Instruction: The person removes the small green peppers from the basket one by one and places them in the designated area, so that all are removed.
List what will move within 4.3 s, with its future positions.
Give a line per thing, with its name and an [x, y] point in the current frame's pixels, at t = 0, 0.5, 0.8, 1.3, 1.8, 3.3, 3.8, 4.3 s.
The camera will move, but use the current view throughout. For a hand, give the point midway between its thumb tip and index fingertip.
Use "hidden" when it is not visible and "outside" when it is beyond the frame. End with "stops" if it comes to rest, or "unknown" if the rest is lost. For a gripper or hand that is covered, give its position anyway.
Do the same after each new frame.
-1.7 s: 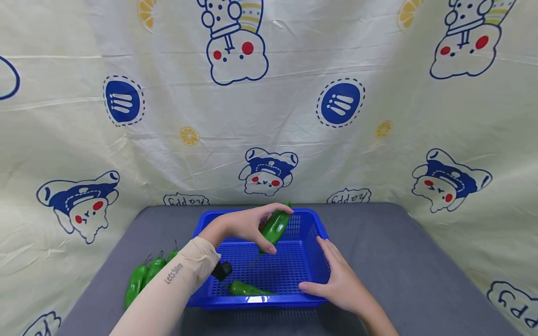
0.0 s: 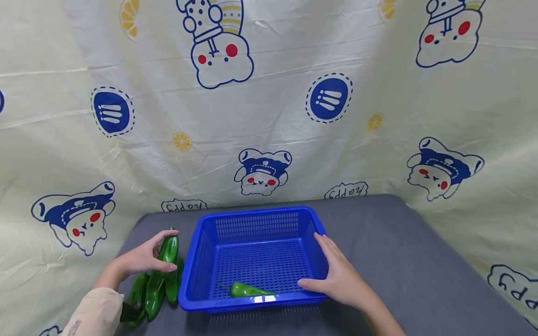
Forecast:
small green pepper: [169, 253] [171, 260] [169, 263] [167, 266] [165, 266] [159, 271] stops
left hand: [189, 246] [191, 256] [191, 256] [191, 259] [188, 259] [215, 234] [243, 244] [250, 249]

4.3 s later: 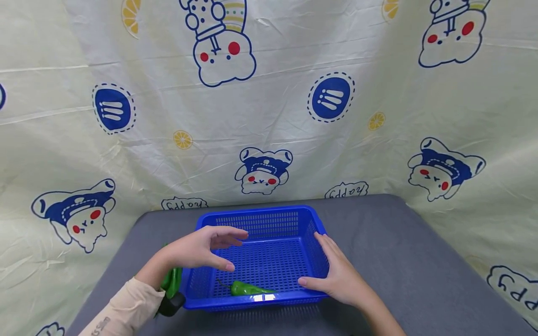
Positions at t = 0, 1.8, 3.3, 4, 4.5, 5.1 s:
small green pepper: [248, 289] [250, 290] [250, 283] [252, 271] [241, 250] [187, 250]
left hand: [251, 248] [261, 291] [264, 285] [266, 271] [257, 247] [208, 244]

